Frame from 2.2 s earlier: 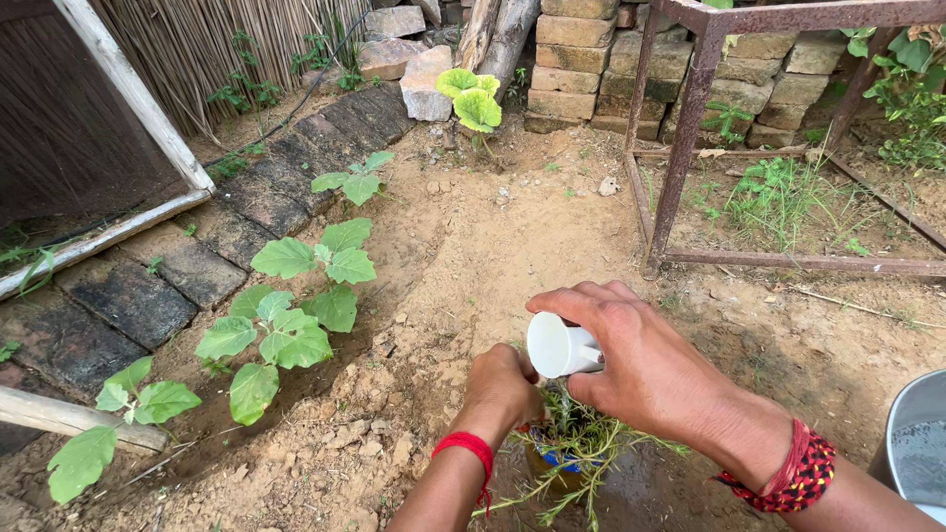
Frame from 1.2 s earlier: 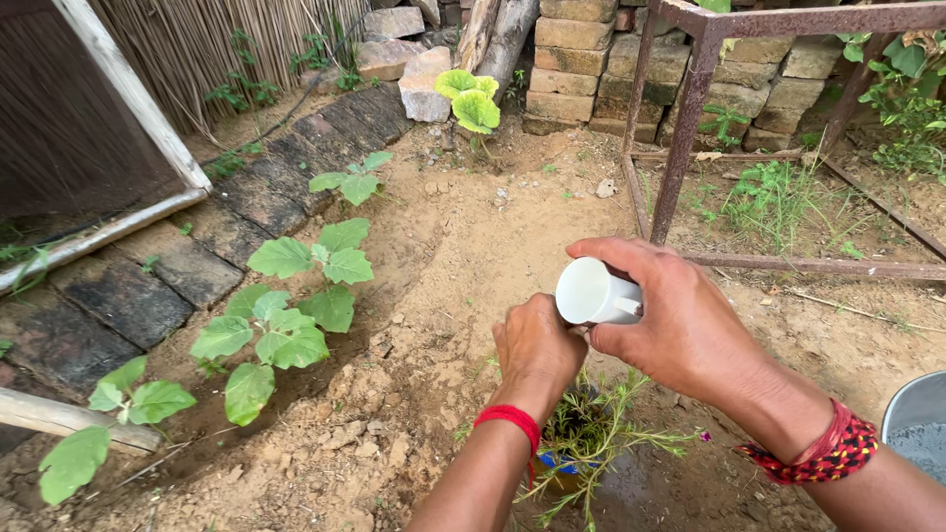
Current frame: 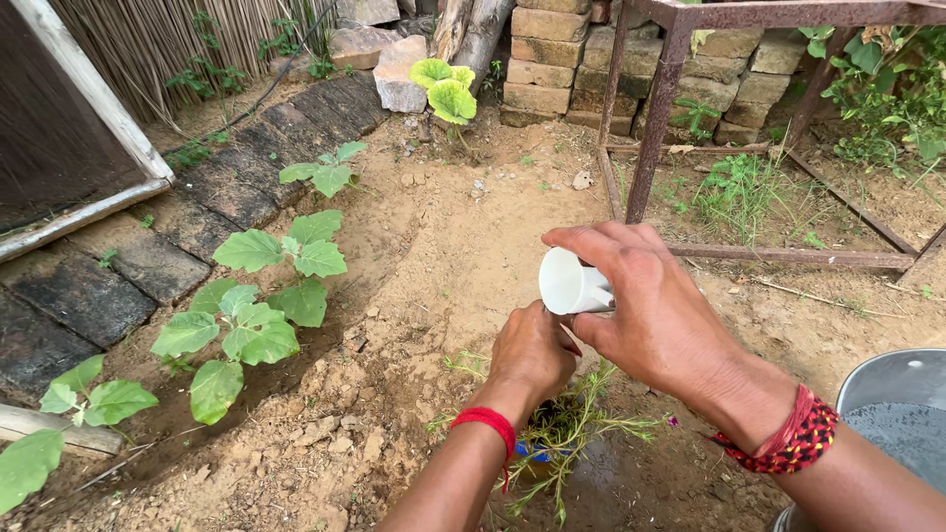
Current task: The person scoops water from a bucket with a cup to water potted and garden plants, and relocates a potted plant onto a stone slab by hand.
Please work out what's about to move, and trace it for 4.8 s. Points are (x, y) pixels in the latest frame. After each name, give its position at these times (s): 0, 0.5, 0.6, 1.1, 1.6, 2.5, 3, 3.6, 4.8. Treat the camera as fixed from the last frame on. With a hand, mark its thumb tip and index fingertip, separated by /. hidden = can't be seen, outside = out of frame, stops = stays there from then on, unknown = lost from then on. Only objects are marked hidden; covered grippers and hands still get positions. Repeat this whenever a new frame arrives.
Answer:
small white and brown cup: (572, 282) (571, 291) (571, 288) (580, 286) (618, 296) (588, 297) (588, 319) (602, 362) (769, 309)
left hand: (568, 352)/(566, 335) (561, 346)/(574, 337) (559, 347)/(571, 344) (564, 335)/(576, 329) (627, 396)/(608, 354) (571, 373)/(586, 364) (581, 360)/(586, 337) (574, 434)/(584, 414) (709, 340)/(705, 326)
right hand: (583, 319)/(553, 238) (581, 330)/(548, 245) (580, 324)/(547, 243) (591, 324)/(551, 234) (624, 339)/(592, 244) (606, 337)/(558, 245) (610, 353)/(553, 266) (630, 395)/(560, 310) (777, 367)/(755, 281)

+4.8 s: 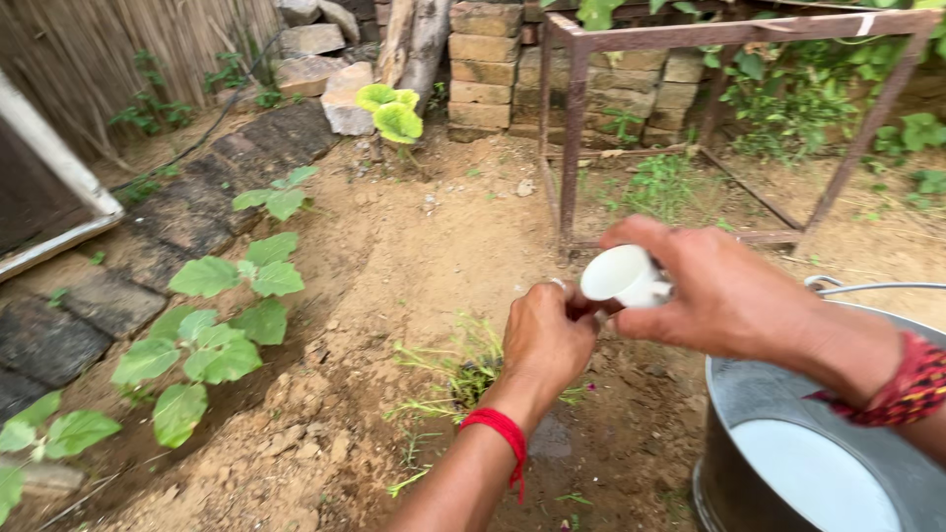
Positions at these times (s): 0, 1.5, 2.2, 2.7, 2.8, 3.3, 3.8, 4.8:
small white and brown cup: (622, 279) (806, 355) (493, 295) (448, 299) (456, 301) (460, 287) (458, 293) (471, 279)
left hand: (594, 313)/(594, 303) (745, 329)/(735, 295) (450, 320)/(474, 319) (455, 321)/(474, 318) (468, 314)/(485, 317) (494, 317)/(493, 315) (485, 332)/(481, 309) (484, 332)/(481, 323)
right hand: (628, 323)/(615, 260) (787, 395)/(784, 305) (483, 339)/(480, 273) (453, 349)/(427, 275) (457, 350)/(433, 273) (474, 332)/(442, 260) (474, 333)/(434, 260) (480, 317)/(449, 247)

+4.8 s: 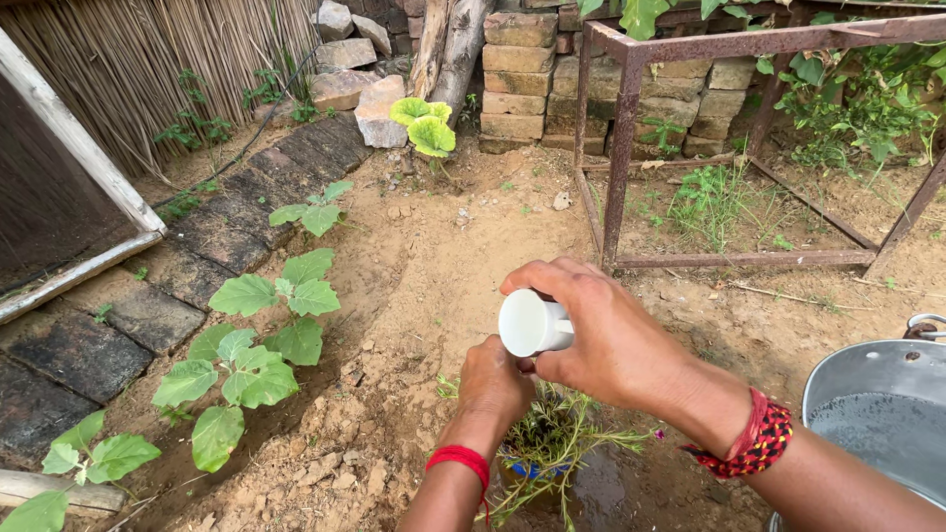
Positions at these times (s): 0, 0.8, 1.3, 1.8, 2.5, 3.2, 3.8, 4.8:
small white and brown cup: (532, 324) (555, 308) (563, 321) (535, 374) (553, 357) (538, 327) (597, 311) (591, 335)
left hand: (531, 370)/(527, 360) (580, 355)/(573, 336) (535, 369)/(527, 382) outside/(470, 415) (508, 448)/(489, 407) (538, 378)/(527, 373) (554, 381)/(553, 356) (564, 390)/(566, 382)
right hand: (543, 367)/(507, 287) (569, 347)/(536, 272) (572, 368)/(542, 284) (546, 422)/(503, 333) (559, 409)/(522, 318) (553, 370)/(511, 287) (599, 354)/(574, 274) (616, 371)/(558, 298)

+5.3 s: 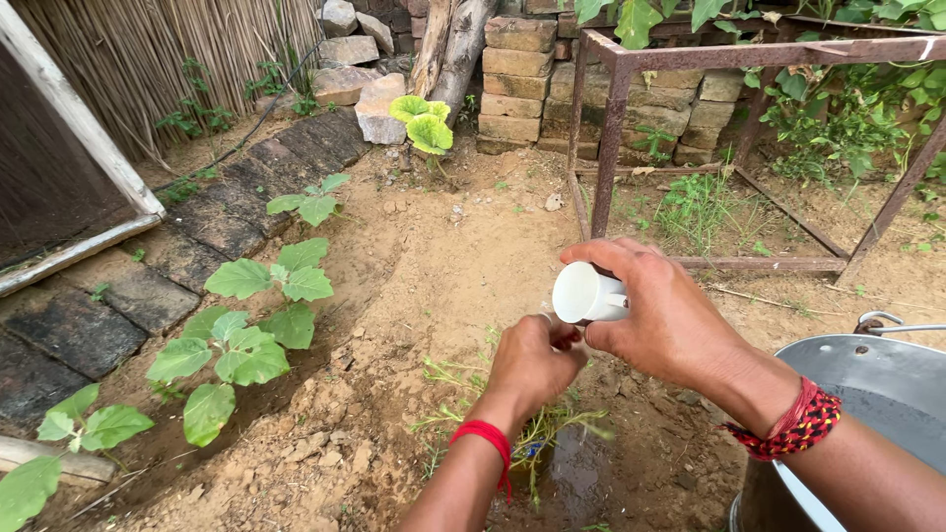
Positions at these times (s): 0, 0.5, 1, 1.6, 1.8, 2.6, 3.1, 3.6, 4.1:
small white and brown cup: (587, 294) (582, 297) (555, 300) (543, 301) (529, 304) (508, 303) (561, 290) (813, 361) (812, 478)
left hand: (578, 354)/(576, 340) (560, 381)/(570, 356) (544, 365)/(554, 356) (533, 336)/(533, 328) (506, 354)/(492, 321) (531, 346)/(525, 338) (544, 345)/(546, 343) (778, 342)/(779, 315) (787, 414)/(784, 401)
right hand: (594, 335)/(565, 254) (591, 331)/(562, 260) (574, 331)/(535, 270) (556, 333)/(522, 262) (544, 334)/(508, 266) (529, 329)/(484, 278) (562, 325)/(545, 252) (785, 395)/(773, 328) (780, 480)/(772, 433)

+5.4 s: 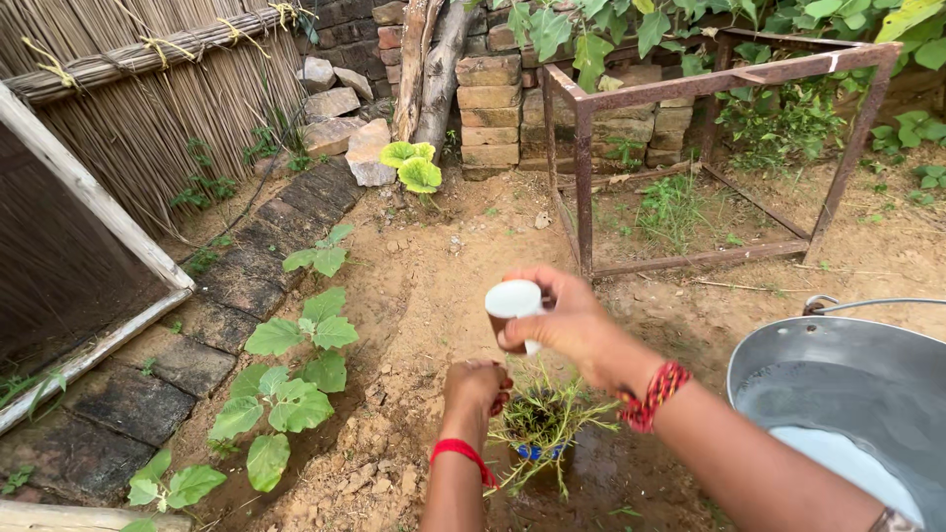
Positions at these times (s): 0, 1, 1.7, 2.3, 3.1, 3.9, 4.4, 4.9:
small white and brown cup: (516, 310) (524, 319) (525, 316) (541, 307) (529, 315) (515, 330) (546, 325) (535, 327)
left hand: (502, 375)/(505, 375) (518, 380)/(515, 373) (527, 367)/(516, 367) (534, 345)/(527, 345) (535, 360)/(536, 369) (524, 391)/(523, 395) (556, 459)/(553, 416) (549, 389)/(537, 372)
right hand: (504, 342)/(501, 287) (518, 347)/(512, 297) (532, 341)/(509, 287) (535, 340)/(529, 284) (539, 343)/(511, 290) (528, 363)/(491, 308) (559, 359)/(524, 304) (550, 356)/(512, 304)

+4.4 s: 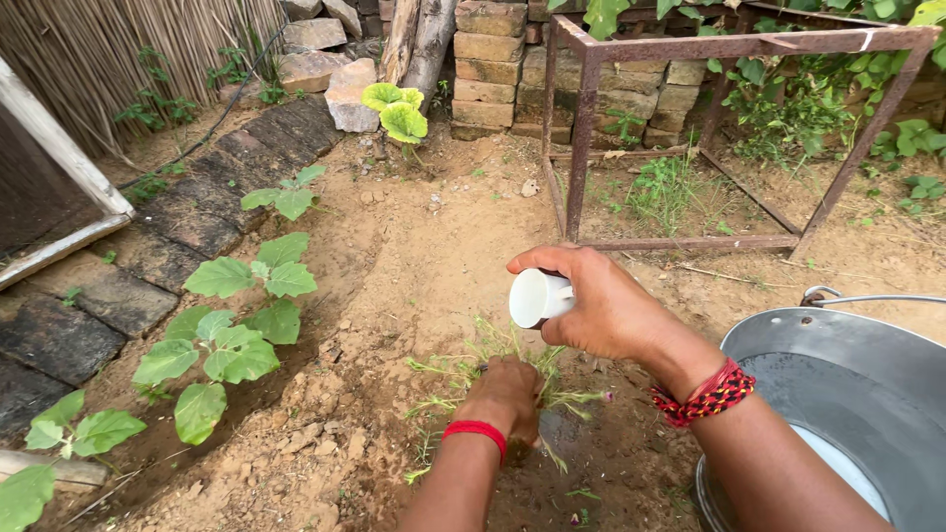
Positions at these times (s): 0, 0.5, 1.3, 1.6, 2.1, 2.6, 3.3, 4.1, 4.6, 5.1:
small white and brown cup: (538, 299) (526, 300) (512, 299) (498, 303) (527, 287) (509, 302) (520, 293) (805, 332) (764, 418) (764, 364)
left hand: (533, 444)/(532, 397) (530, 369)/(518, 350) (532, 365)/(528, 334) (525, 360)/(512, 335) (539, 339)/(531, 329) (510, 338)/(501, 337) (521, 331)/(520, 327) (781, 324)/(756, 320) (762, 361)/(742, 357) (763, 345)/(753, 334)
right hand: (550, 338)/(515, 273) (540, 333)/(502, 272) (525, 323)/(482, 266) (513, 322)/(471, 271) (531, 314)/(498, 253) (529, 320)/(482, 274) (534, 321)/(495, 260) (779, 331)/(788, 313) (732, 400)/(749, 394) (740, 373)/(761, 343)

